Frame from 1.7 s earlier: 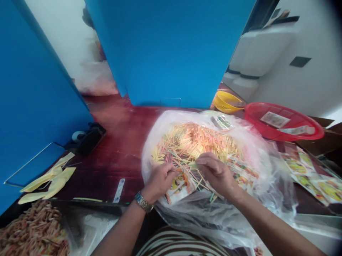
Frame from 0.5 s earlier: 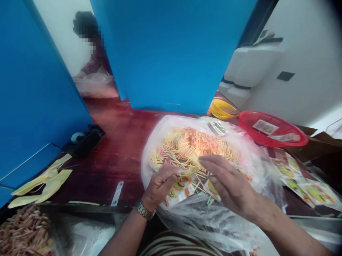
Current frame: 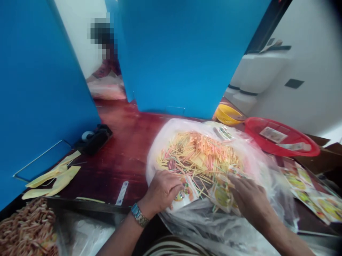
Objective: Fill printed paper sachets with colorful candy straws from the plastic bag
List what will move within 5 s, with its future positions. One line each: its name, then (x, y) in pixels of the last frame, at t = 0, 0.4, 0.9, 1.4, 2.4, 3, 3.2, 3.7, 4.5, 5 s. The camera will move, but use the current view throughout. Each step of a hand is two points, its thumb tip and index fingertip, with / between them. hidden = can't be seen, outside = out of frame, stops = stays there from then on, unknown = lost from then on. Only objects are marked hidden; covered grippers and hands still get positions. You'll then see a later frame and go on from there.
printed paper sachet: (184, 193) (184, 193) (184, 193) (184, 193) (184, 193) (184, 192) (182, 194) (183, 190) (204, 185) (224, 199)
bunch of colorful candy straws: hidden hidden (180, 137) (181, 157) (182, 162) (204, 172) (187, 178) hidden hidden hidden
left hand: (186, 187)/(186, 189) (185, 195)/(181, 194) (179, 171)/(181, 166) (182, 153)/(186, 153) (190, 167)/(186, 175) (183, 182)/(179, 182) (182, 179)/(180, 182) (184, 176)/(185, 181) (195, 185)/(203, 180) (187, 196)/(185, 195)
right hand: (230, 185)/(223, 174) (181, 138)/(180, 140) (184, 136)/(183, 139) (180, 169)/(183, 169) (185, 167)/(180, 165) (205, 175)/(205, 182) (198, 184)/(193, 189) (208, 170)/(203, 172) (221, 191)/(213, 172) (203, 168)/(202, 168)

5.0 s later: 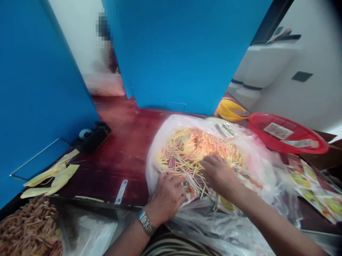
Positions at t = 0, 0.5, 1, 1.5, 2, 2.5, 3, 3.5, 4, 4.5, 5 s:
bunch of colorful candy straws: hidden hidden (181, 162) (179, 145) (172, 149) (166, 147) (176, 157) (196, 173) (182, 173) hidden hidden
left hand: (188, 195)/(186, 195) (188, 197)/(184, 198) (188, 197)/(184, 198) (184, 149)/(187, 151) (171, 143)/(176, 144) (171, 143)/(175, 145) (187, 162)/(184, 165) (185, 188)/(179, 180) (176, 175)/(177, 175) (185, 174)/(183, 179) (186, 177)/(192, 177)
right hand: (204, 167)/(203, 167) (180, 158)/(180, 157) (181, 163)/(181, 162) unknown

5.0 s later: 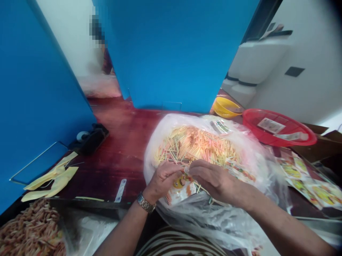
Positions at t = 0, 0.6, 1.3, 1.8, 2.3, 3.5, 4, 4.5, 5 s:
printed paper sachet: (180, 182) (218, 189) (211, 189) (211, 189) (211, 189) (211, 189) hidden hidden hidden
bunch of colorful candy straws: hidden hidden hidden (174, 136) (159, 145) (166, 150) (178, 159) (189, 162) (182, 171)
left hand: (182, 174)/(187, 173) (184, 183)/(187, 183) (185, 196)/(182, 193) (173, 149)/(172, 144) (161, 138)/(163, 143) (169, 147)/(170, 148) (179, 151)/(183, 156) (187, 176)/(185, 166) (180, 176)/(180, 174)
right hand: (199, 177)/(188, 175) (221, 179)/(215, 170) (169, 146)/(169, 146) (180, 140)/(176, 141) (175, 153)/(173, 149) (178, 141)/(172, 139) (181, 170)/(180, 173) (195, 167)/(193, 175) (187, 181)/(184, 183)

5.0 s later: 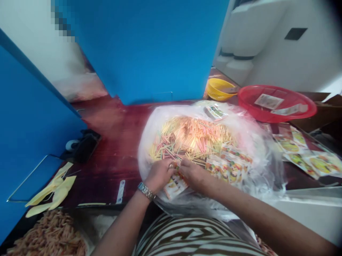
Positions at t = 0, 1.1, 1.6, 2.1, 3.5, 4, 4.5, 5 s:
printed paper sachet: (175, 183) (174, 181) (168, 185) (163, 190) (166, 182) (209, 177) (206, 181) (206, 181)
bunch of colorful candy straws: hidden hidden hidden hidden hidden hidden (154, 141) (160, 138)
left hand: (176, 169)/(176, 168) (174, 172)/(179, 172) (172, 176)/(178, 180) (170, 174)/(179, 176) (163, 174)/(169, 166) (175, 173)/(175, 171) (149, 159)/(149, 157) (166, 146)/(168, 142)
right hand: (183, 174)/(180, 177) (196, 172)/(182, 170) (186, 165)/(180, 170) (178, 181)/(160, 177) (174, 170)/(164, 157) (221, 164)/(214, 158) (159, 140)/(159, 140) (167, 143)/(164, 145)

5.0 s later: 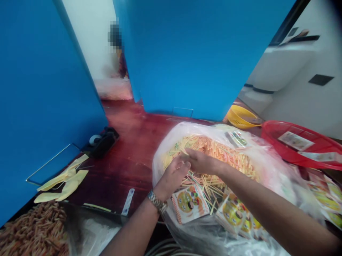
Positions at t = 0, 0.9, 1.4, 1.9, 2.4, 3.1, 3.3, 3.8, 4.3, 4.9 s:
printed paper sachet: (189, 203) (189, 203) (192, 202) (191, 203) (191, 200) (191, 202) (190, 203) (193, 201) (195, 204) (233, 213)
bunch of colorful candy straws: (183, 154) (186, 170) (212, 177) (205, 184) (209, 179) (203, 181) (196, 186) hidden hidden hidden
left hand: (190, 165)/(191, 160) (201, 180)/(195, 181) (193, 191)/(188, 193) (189, 185)/(187, 189) (189, 182)/(185, 189) (189, 185)/(184, 191) (189, 187)/(184, 192) (190, 186)/(191, 191) (190, 189)/(197, 183) (195, 198)/(196, 198)
right hand: (188, 161)/(185, 162) (189, 173)/(188, 180) (217, 183)/(217, 191) (208, 186)/(207, 192) (219, 180)/(213, 183) (211, 182)/(208, 187) (206, 190)/(203, 197) (215, 186)/(208, 187) (219, 196)/(204, 186) (241, 196)/(232, 188)

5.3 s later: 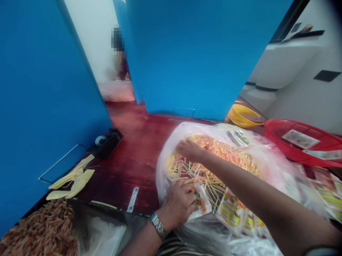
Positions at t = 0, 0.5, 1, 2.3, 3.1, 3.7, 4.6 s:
bunch of colorful candy straws: hidden (186, 148) (184, 153) (213, 180) (209, 179) hidden hidden
left hand: (199, 207)/(196, 204) (188, 170)/(189, 164) (184, 150)/(189, 152) (197, 193)/(191, 190) (195, 182)/(193, 186) (194, 184)/(197, 185) (193, 185)/(201, 180)
right hand: (184, 155)/(181, 154) (191, 150)/(189, 153) (185, 158)/(186, 166) (221, 188)/(218, 195) (225, 182)/(217, 180) (228, 183)/(219, 183) (254, 194)/(239, 171)

